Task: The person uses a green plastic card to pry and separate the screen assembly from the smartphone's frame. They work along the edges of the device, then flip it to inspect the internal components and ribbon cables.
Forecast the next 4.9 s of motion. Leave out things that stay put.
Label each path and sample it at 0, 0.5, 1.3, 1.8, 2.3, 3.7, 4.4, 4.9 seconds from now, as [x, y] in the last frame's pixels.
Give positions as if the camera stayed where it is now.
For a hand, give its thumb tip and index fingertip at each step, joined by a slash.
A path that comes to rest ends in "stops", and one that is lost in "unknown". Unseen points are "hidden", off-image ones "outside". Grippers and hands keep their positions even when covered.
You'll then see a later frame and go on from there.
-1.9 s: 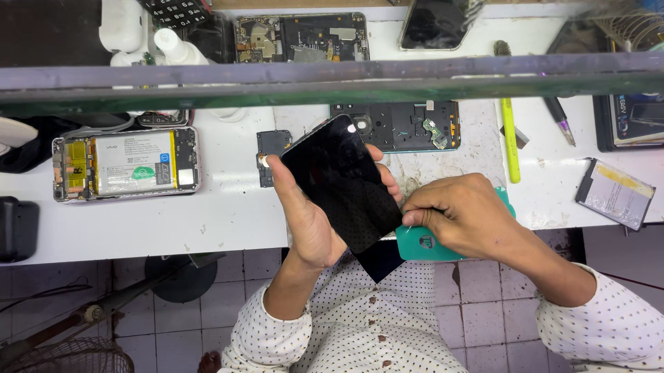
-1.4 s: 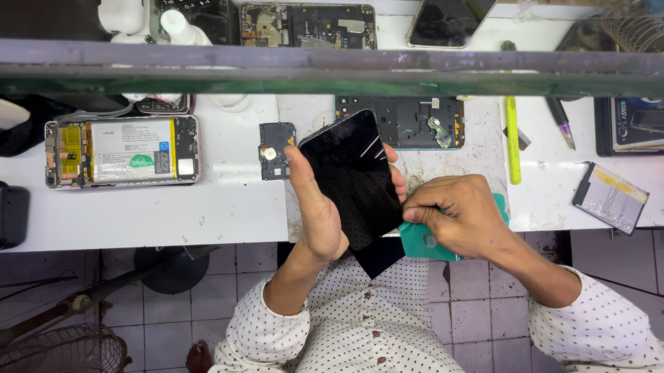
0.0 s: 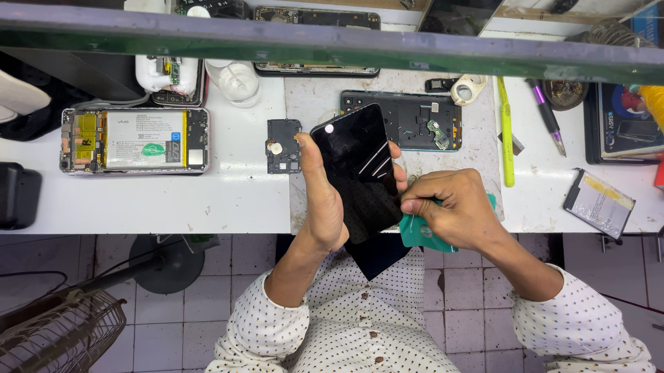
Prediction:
black smartphone: [356, 172] [357, 174] [352, 169] [354, 169] [339, 171] [303, 167] [317, 160] [309, 160]
green plastic card: [448, 223] [446, 221] [459, 199] [436, 213] [462, 171] [415, 97] [400, 107] [382, 112]
clear spray bottle with white nozzle: [228, 68] [228, 68] [228, 68] [228, 68] [228, 68] [450, 171] [423, 157] [414, 151]
left hand: [294, 137]/[390, 154] [293, 142]/[390, 154] [294, 131]/[384, 144] [302, 136]/[386, 146] [271, 137]/[365, 131] [224, 174]/[304, 118] [246, 157]/[317, 117] [237, 155]/[307, 120]
right hand: [406, 205]/[402, 202] [406, 201]/[404, 196] [406, 203]/[406, 197] [408, 195]/[402, 193] [407, 193]/[412, 163] [433, 189]/[434, 122] [414, 184]/[395, 123] [413, 176]/[391, 113]

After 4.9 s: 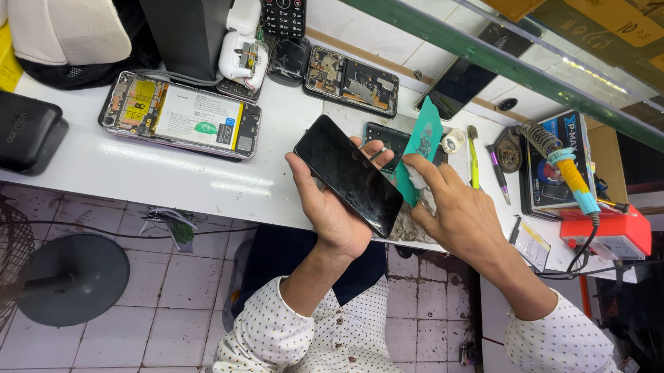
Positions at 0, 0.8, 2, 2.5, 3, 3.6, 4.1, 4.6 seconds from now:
black smartphone: [349, 176] [267, 219] hidden [360, 203] [383, 213] stops
green plastic card: [419, 151] [380, 139] [71, 296] [482, 201] [493, 276] [491, 276] stops
clear spray bottle with white nozzle: [422, 189] hidden hidden [285, 106] stops
left hand: [286, 158]/[356, 145] [178, 211]/[260, 174] [31, 359]/[103, 264] [288, 181]/[377, 178] [327, 177]/[407, 197] [329, 179]/[408, 200] [324, 181]/[406, 198] [324, 185]/[404, 201]
right hand: [414, 209]/[410, 158] [401, 133]/[426, 78] [200, 339]/[121, 305] [414, 229]/[414, 221] [422, 247]/[427, 246] stops

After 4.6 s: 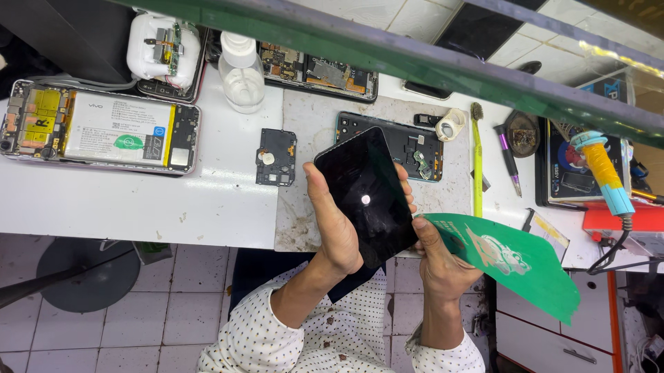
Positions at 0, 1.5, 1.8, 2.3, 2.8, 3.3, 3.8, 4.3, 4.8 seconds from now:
black smartphone: [366, 196] [376, 202] [388, 207] stops
green plastic card: [500, 259] [495, 211] [447, 253] [450, 241] [447, 244] stops
left hand: [300, 166]/[397, 177] [322, 161]/[408, 181] [342, 159]/[412, 182] [354, 170]/[415, 178] [354, 170]/[415, 186] stops
right hand: [422, 221]/[434, 221] [549, 257]/[626, 266] [418, 245]/[422, 230] [407, 240]/[409, 240] [400, 240]/[404, 241] [399, 235]/[403, 237] [399, 234]/[402, 231] [400, 230]/[402, 230] [400, 225]/[403, 228]

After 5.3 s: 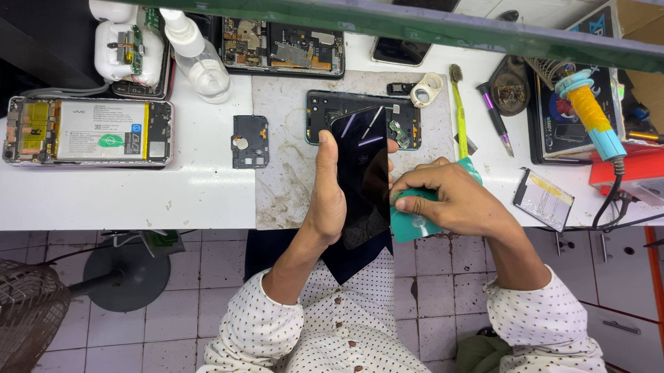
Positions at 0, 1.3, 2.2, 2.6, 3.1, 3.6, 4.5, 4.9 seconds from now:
black smartphone: [362, 176] [361, 174] [338, 173] [328, 179] [321, 181] [323, 197] stops
green plastic card: [436, 201] [424, 209] [468, 161] [476, 183] [466, 258] [483, 276] [474, 248] [460, 179]
left hand: [319, 135]/[388, 147] [318, 140]/[388, 154] [272, 140]/[371, 142] [245, 157]/[355, 150] [240, 167]/[350, 163] [235, 186]/[351, 185] [233, 183]/[347, 182] [235, 200]/[350, 183]
right hand: [396, 204]/[396, 200] [391, 192]/[390, 192] [483, 248]/[529, 219] [392, 222]/[401, 198] [383, 227]/[387, 220] [387, 237]/[395, 227] [387, 248]/[392, 239] [526, 252]/[527, 243]

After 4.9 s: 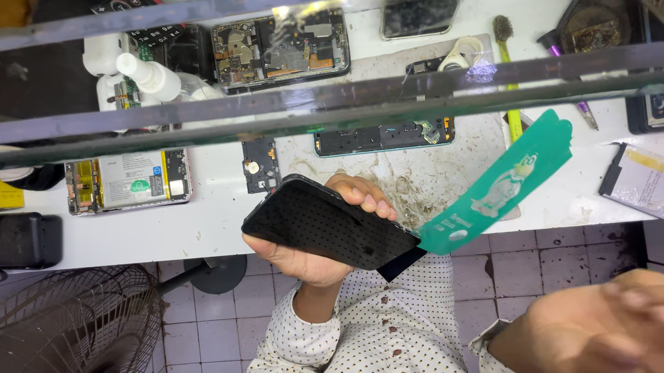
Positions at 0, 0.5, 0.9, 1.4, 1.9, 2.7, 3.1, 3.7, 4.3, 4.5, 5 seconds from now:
green plastic card: [502, 185] [485, 186] [478, 214] [485, 194] [482, 210] [491, 192] [490, 200] [493, 192] [489, 197] [496, 197] [475, 229]
left hand: [239, 242]/[357, 206] [248, 250]/[369, 205] [243, 239]/[361, 206] [248, 253]/[367, 210] [243, 241]/[361, 209] [250, 249]/[375, 207] [254, 250]/[377, 209] [263, 257]/[384, 208] [265, 260]/[386, 205] [265, 260]/[385, 206] [241, 206]/[338, 183]
right hand: [598, 301]/[608, 280] [414, 229]/[419, 225] [466, 203]/[481, 215] [408, 230]/[415, 218] [528, 200]/[529, 201] [419, 214]/[426, 210] [416, 223]/[417, 215] [407, 208]/[418, 207] [414, 213]/[417, 210] [411, 211]/[420, 210] [529, 301]/[527, 272]

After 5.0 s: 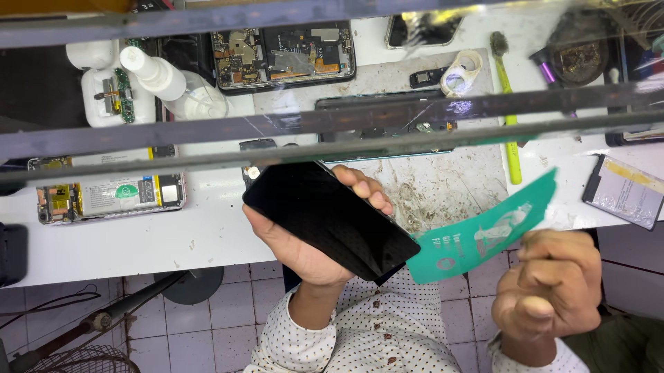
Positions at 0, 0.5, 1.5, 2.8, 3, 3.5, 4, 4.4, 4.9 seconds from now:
black smartphone: [330, 221] [328, 228] [344, 222] [354, 225] [350, 222] [358, 225] [358, 226] [358, 227] [349, 204]
green plastic card: [486, 234] [539, 296] [547, 275] [537, 295] [552, 287] [508, 288] [502, 284] [515, 287] [518, 153]
left hand: [241, 209]/[349, 187] [235, 217]/[343, 209] [253, 217]/[377, 204] [264, 227]/[392, 208] [261, 217]/[380, 196] [267, 216]/[392, 213] [271, 217]/[387, 203] [273, 219]/[381, 197] [262, 187]/[370, 169]
right hand: [536, 304]/[526, 276] [424, 273]/[431, 258] [424, 248]/[433, 235] [423, 229]/[432, 223] [423, 236]/[433, 229] [425, 228]/[436, 220] [423, 224]/[435, 215] [422, 221]/[434, 214] [481, 207]/[482, 173]

